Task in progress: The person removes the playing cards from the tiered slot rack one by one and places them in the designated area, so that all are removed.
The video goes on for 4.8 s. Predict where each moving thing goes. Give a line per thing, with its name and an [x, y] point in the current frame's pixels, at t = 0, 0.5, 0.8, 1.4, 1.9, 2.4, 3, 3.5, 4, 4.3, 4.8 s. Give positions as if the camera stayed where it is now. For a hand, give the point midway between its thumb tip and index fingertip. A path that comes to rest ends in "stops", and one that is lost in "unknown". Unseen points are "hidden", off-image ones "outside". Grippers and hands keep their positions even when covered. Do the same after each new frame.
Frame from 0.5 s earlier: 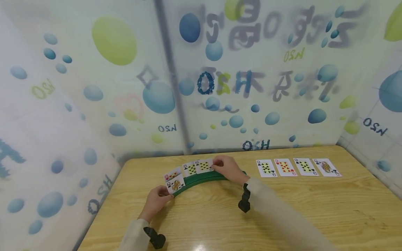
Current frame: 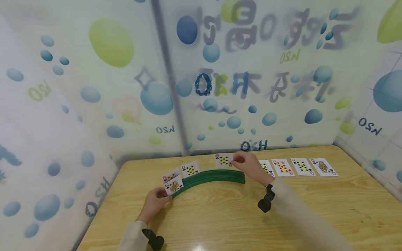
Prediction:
eight of spades playing card: [224, 160] [248, 162] [256, 169] [266, 182] [269, 185] [271, 192] stops
right hand: [228, 163] [252, 166] [261, 170] [270, 182] [273, 186] [275, 191] [277, 191] [278, 191] [258, 178] [239, 171] [215, 165]

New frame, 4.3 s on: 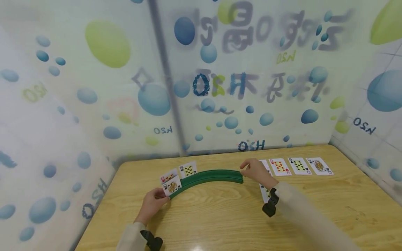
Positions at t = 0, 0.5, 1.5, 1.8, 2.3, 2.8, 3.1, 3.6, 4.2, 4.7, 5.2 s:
ten of spades playing card: [188, 170] [188, 170] [189, 170] [188, 170] [189, 169] [192, 164] [198, 161] [214, 157] [239, 155] [259, 156] [275, 166]
right hand: [237, 171] [213, 165] [194, 173] [194, 173] [194, 171] [198, 167] [205, 165] [221, 162] [245, 159] [266, 163] [281, 173]

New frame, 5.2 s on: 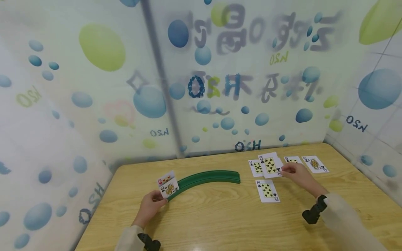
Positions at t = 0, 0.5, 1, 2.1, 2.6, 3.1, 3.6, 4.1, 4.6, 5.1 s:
ten of spades playing card: [271, 165] [281, 173] [288, 181] [288, 189] stops
right hand: [277, 172] [289, 179] [297, 188] [297, 195] [296, 192] [275, 182] [242, 176] [212, 178] [187, 183] [177, 185]

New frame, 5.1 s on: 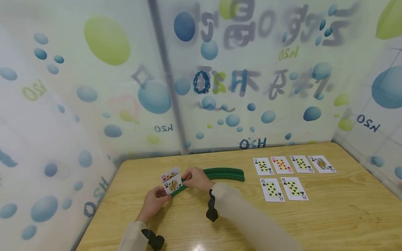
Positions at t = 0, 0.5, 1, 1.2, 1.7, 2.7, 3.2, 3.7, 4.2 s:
queen of spades playing card: [173, 185] [173, 185] [174, 185] [174, 185] [178, 182] [205, 175] [223, 172] [250, 165] [276, 163]
right hand: [180, 181] [178, 183] [178, 184] [179, 183] [183, 181] [209, 177] [227, 173] [254, 168] [281, 166]

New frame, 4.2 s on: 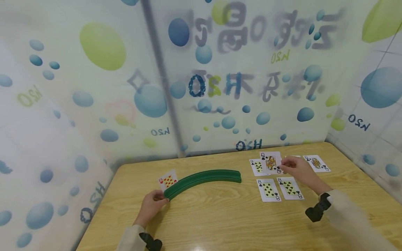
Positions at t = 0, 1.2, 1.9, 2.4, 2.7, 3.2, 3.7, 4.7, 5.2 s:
queen of spades playing card: [271, 162] hidden [312, 187] stops

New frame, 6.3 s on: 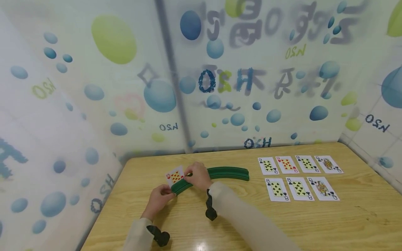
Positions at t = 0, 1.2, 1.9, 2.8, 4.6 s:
eight of hearts playing card: [176, 176] [180, 170] [196, 165] [240, 150] [332, 170]
right hand: [181, 177] [186, 174] [203, 169] [246, 158] [344, 174]

